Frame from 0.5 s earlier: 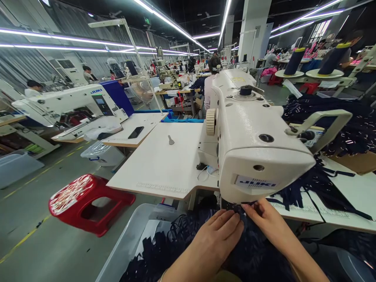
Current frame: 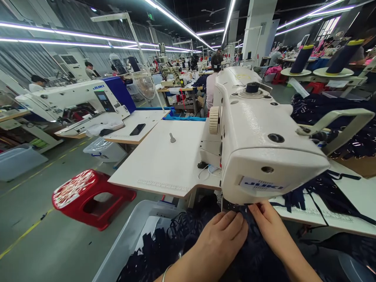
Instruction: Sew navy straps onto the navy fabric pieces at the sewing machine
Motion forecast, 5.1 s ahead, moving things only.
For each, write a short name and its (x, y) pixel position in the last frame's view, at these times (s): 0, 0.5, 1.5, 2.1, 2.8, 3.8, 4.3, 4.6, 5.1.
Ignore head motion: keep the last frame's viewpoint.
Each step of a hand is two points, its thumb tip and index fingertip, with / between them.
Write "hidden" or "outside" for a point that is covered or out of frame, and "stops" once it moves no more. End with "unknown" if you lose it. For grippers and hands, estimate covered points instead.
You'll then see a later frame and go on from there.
navy patterned fabric piece: (253, 251) (257, 248) (259, 245) (259, 250) (260, 248) (234, 243) (223, 244) (225, 248) (246, 276)
left hand: (243, 238)/(250, 224) (248, 233)/(246, 214) (250, 228)/(244, 210) (250, 231)/(244, 212) (252, 229)/(245, 209) (208, 246)/(193, 253) (166, 216)/(164, 219) (161, 211)/(161, 212) (242, 240)/(245, 237)
right hand: (249, 200)/(246, 204) (243, 195)/(237, 193) (242, 193)/(235, 193) (243, 194)/(234, 193) (242, 191)/(235, 187) (238, 191)/(234, 183) (276, 196)/(276, 195) unknown

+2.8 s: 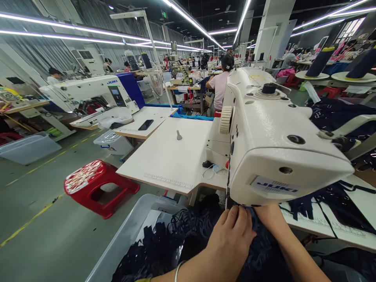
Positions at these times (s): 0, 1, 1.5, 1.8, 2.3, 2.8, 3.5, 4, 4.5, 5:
navy patterned fabric piece: (263, 251) (236, 242) (225, 242) (228, 246) (248, 275) (248, 278) outside outside (255, 277) outside
navy strap: hidden hidden hidden hidden (264, 250) (263, 248) (252, 248) (259, 255) (255, 246) (280, 248)
left hand: (256, 231)/(250, 211) (210, 242)/(195, 248) (170, 209)/(167, 213) (167, 204)/(166, 205) (246, 240)/(249, 238) (242, 243)/(246, 243) (246, 254)/(252, 263) (255, 264)/(255, 266) (251, 247)/(241, 247) (256, 255)/(258, 263)
right hand: (247, 193)/(240, 188) (244, 192)/(240, 184) (283, 200)/(283, 199) unknown

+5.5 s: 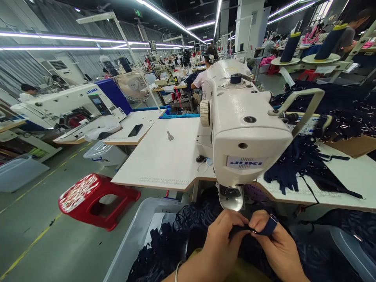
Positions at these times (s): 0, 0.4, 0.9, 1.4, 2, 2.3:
navy patterned fabric piece: (250, 253) (247, 252) (246, 253) (240, 241) (240, 234) (247, 233)
navy strap: (269, 226) (264, 222) (265, 224) (240, 199) (239, 192) hidden
left hand: (244, 228)/(246, 230) (241, 230)/(245, 231) (243, 233)/(244, 235) (231, 213)/(225, 208) (229, 218)/(239, 208) (234, 213)/(238, 203)
right hand: (252, 227)/(256, 232) (250, 226)/(253, 228) (253, 226)/(253, 229) (237, 204)/(238, 207) (237, 191)/(237, 188) (240, 184)/(236, 184)

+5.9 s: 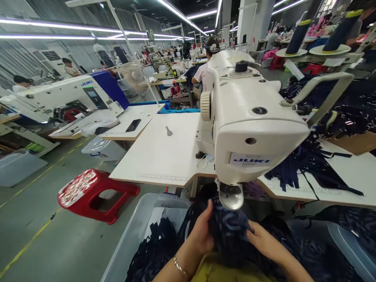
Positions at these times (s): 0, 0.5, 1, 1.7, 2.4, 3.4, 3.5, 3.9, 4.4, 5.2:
navy patterned fabric piece: (230, 231) (254, 232) (248, 244) (245, 235) (240, 228) (247, 220) (247, 220) (247, 219) (245, 222) (244, 225)
left hand: (214, 203)/(232, 214) (218, 208)/(217, 205) (234, 233)/(232, 235) (245, 239)/(236, 221) (231, 213)/(242, 203) (231, 202)/(233, 189) (231, 202)/(233, 189) (230, 203)/(233, 189) (227, 202)/(231, 189) (232, 210)/(238, 195)
right hand: (244, 227)/(233, 222) (251, 207)/(245, 212) (241, 212)/(246, 225) (240, 213)/(237, 216) (237, 190)/(239, 191) (241, 180)/(237, 180) (241, 180)/(237, 180) (240, 180)/(235, 179) (238, 180)/(235, 184) (240, 185)/(242, 188)

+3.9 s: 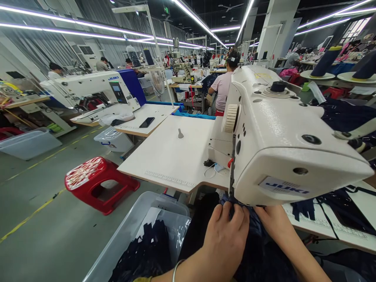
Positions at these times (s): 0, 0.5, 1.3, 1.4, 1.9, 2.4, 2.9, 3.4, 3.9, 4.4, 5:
navy patterned fabric piece: (257, 244) (255, 248) (255, 251) (255, 249) (257, 248) (257, 247) (253, 243) (255, 244) (254, 241) (268, 265) (271, 262)
left hand: (241, 222)/(246, 207) (237, 221)/(243, 207) (242, 231)/(251, 215) (244, 232)/(250, 216) (246, 229)/(248, 211) (244, 229)/(248, 211) (242, 229)/(245, 210) (243, 229)/(248, 211) (246, 248)/(251, 223) (253, 241)/(251, 236) (252, 230)/(249, 216)
right hand: (252, 198)/(246, 195) (250, 198)/(246, 201) (253, 204)/(254, 207) (253, 203)/(254, 206) (253, 199)/(250, 198) (252, 198)/(249, 189) (251, 199)/(250, 206) (253, 197)/(248, 190) (257, 217)/(252, 226) (281, 246)/(268, 237) (336, 201)/(332, 208)

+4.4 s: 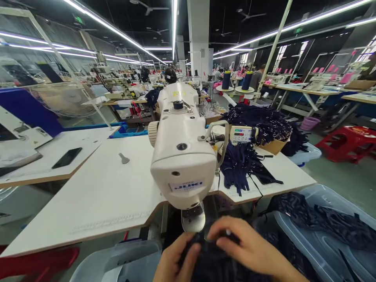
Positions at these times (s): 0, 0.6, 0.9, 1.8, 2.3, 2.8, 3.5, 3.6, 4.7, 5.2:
navy patterned fabric piece: (213, 259) (218, 252) (216, 252) (205, 258) (203, 258) (201, 258) (202, 259) (203, 258) (212, 246) (213, 244)
navy strap: hidden (255, 184) (245, 195) (218, 213) (215, 203) (211, 201) (213, 201) (213, 201) hidden hidden
left hand: (198, 245)/(201, 239) (200, 233)/(199, 220) (201, 234)/(201, 220) (193, 236)/(200, 227) (193, 237)/(201, 225) (190, 234)/(198, 225) (194, 237)/(202, 225) (194, 237)/(203, 225) (202, 234)/(201, 219) (204, 229)/(200, 214)
right hand: (219, 233)/(211, 232) (252, 174)/(253, 179) (243, 199)/(240, 201) (216, 199)/(207, 206) (199, 210)/(204, 210) (201, 210)/(203, 208) (201, 210)/(202, 207) (202, 210)/(202, 206) (200, 200)/(196, 197) (196, 197)/(194, 197)

